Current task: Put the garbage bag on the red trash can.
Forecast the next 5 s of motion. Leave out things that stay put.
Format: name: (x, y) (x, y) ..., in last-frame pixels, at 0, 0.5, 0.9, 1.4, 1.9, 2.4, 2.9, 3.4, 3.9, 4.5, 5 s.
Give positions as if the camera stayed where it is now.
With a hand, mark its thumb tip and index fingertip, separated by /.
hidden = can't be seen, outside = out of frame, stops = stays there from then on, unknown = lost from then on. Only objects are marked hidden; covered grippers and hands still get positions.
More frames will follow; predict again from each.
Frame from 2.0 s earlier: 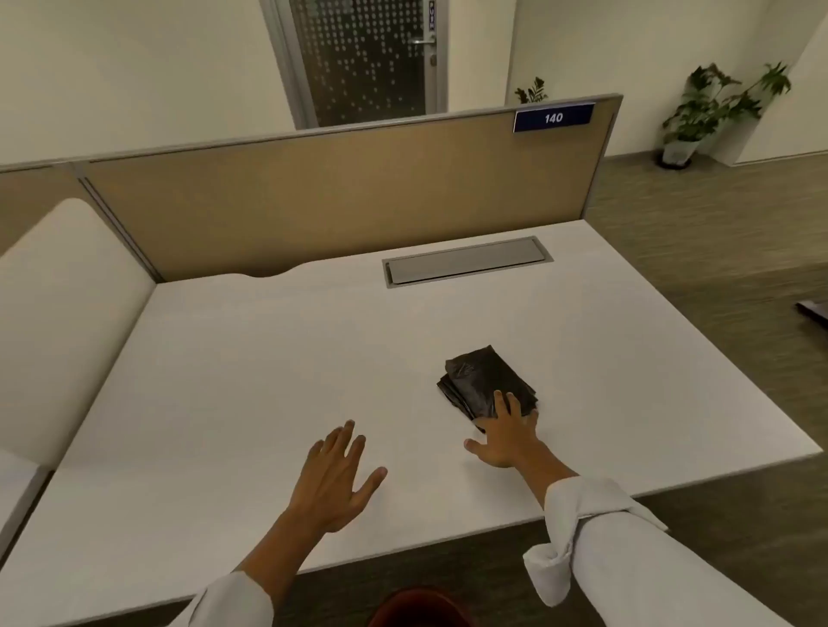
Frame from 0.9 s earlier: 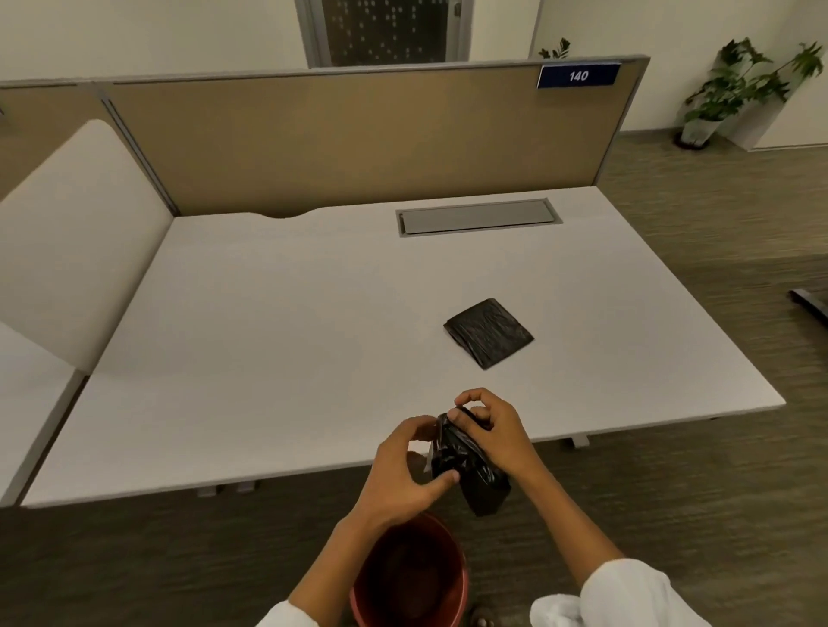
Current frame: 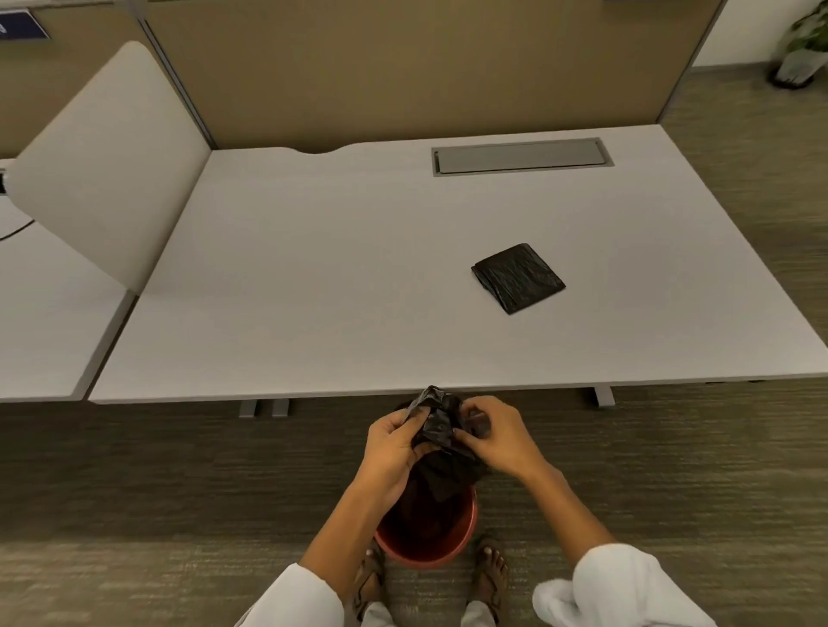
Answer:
black garbage bag: (442, 442) (442, 492) (451, 491) (447, 510) (415, 498) (421, 492) (422, 482) (424, 483) (422, 499) stops
left hand: (427, 410)/(440, 413) (436, 439)/(427, 433) (403, 448)/(412, 450) (366, 491)/(332, 498) (336, 489)/(325, 498) (352, 488)/(365, 477) (366, 487)/(371, 454) (379, 482)/(376, 464) (355, 525)/(350, 514) (371, 554)/(373, 545) (374, 553)/(374, 553)
right hand: (452, 433)/(459, 414) (437, 473)/(433, 436) (464, 455)/(467, 478) (484, 428)/(495, 427) (481, 465)/(471, 461) (449, 469)/(445, 450) (471, 477)/(448, 441) (457, 460)/(457, 454) (493, 529)/(494, 522) (470, 526)/(471, 525) (485, 524)/(486, 523)

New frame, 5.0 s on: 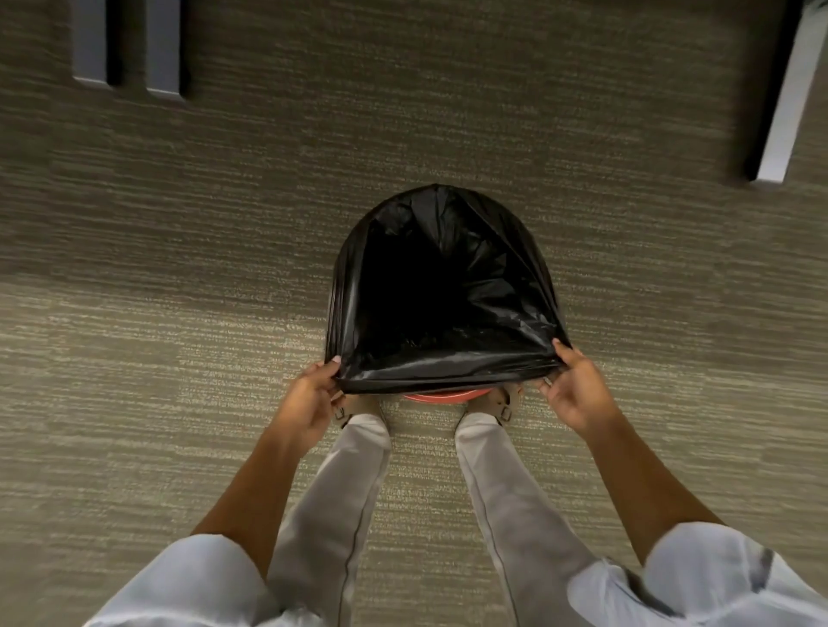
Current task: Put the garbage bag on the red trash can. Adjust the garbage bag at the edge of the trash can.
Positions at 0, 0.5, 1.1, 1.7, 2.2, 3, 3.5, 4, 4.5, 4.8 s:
red trash can: (444, 297) (444, 297) (444, 297) (444, 297) (444, 297) (433, 278) stops
left hand: (345, 365)/(345, 364) (392, 416)/(379, 377) (376, 388)/(371, 382) (415, 420)/(404, 410) (323, 343)/(324, 344) (336, 324)/(352, 310) (321, 289)/(346, 304) (326, 278)/(360, 282) (310, 275)/(340, 282) (321, 299)/(342, 308)
right hand: (550, 345)/(542, 339) (523, 330)/(536, 328) (538, 342)/(537, 334) (518, 390)/(517, 367) (556, 300)/(554, 294) (551, 284)/(531, 276) (539, 247)/(518, 253) (544, 233)/(510, 249) (547, 240)/(517, 256) (552, 262)/(533, 269)

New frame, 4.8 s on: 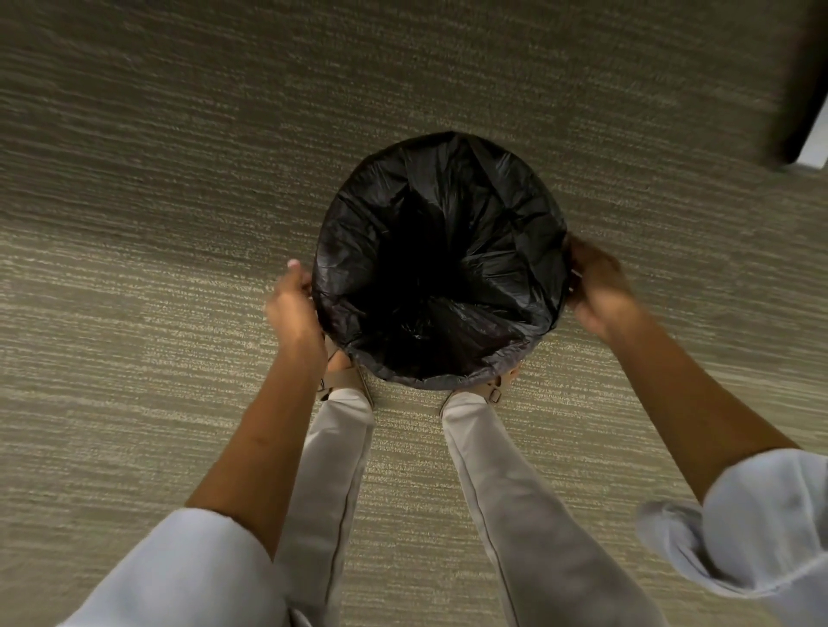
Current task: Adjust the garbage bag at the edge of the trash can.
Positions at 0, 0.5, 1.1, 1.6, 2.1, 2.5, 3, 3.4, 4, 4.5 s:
left hand: (301, 265)/(326, 278) (323, 280)/(334, 279) (327, 289)/(346, 277) (306, 288)/(308, 285) (283, 253)/(309, 269) (353, 291)/(328, 280) (334, 297)/(318, 280) (356, 273)/(294, 264) (345, 246)/(299, 235) (288, 251)/(325, 271)
right hand: (569, 241)/(546, 248) (533, 255)/(515, 258) (569, 242)/(545, 242) (588, 215)/(545, 237) (574, 197)/(538, 219) (418, 281)/(411, 282) (453, 284)/(461, 260) (617, 296)/(613, 286) (593, 252)/(549, 265) (582, 259)/(551, 268)

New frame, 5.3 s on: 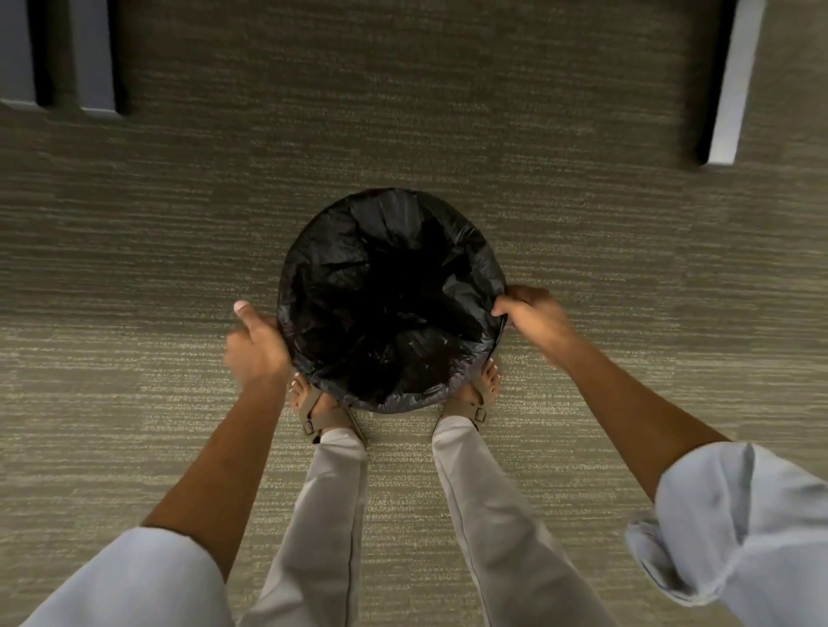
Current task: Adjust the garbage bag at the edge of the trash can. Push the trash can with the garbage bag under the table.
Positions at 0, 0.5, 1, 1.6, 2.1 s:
black garbage bag: (392, 300) (399, 300) (538, 270) (743, 211) (787, 197)
red trash can: (392, 300) (399, 300) (538, 270) (743, 211) (787, 197)
left hand: (232, 303)/(280, 330) (234, 300)/(290, 321) (388, 200)/(427, 229) (572, 149)/(553, 182) (554, 158)/(535, 189)
right hand: (494, 306)/(487, 302) (484, 318)/(497, 300) (614, 328)/(620, 323) (746, 304)/(751, 312) (721, 269)/(723, 283)

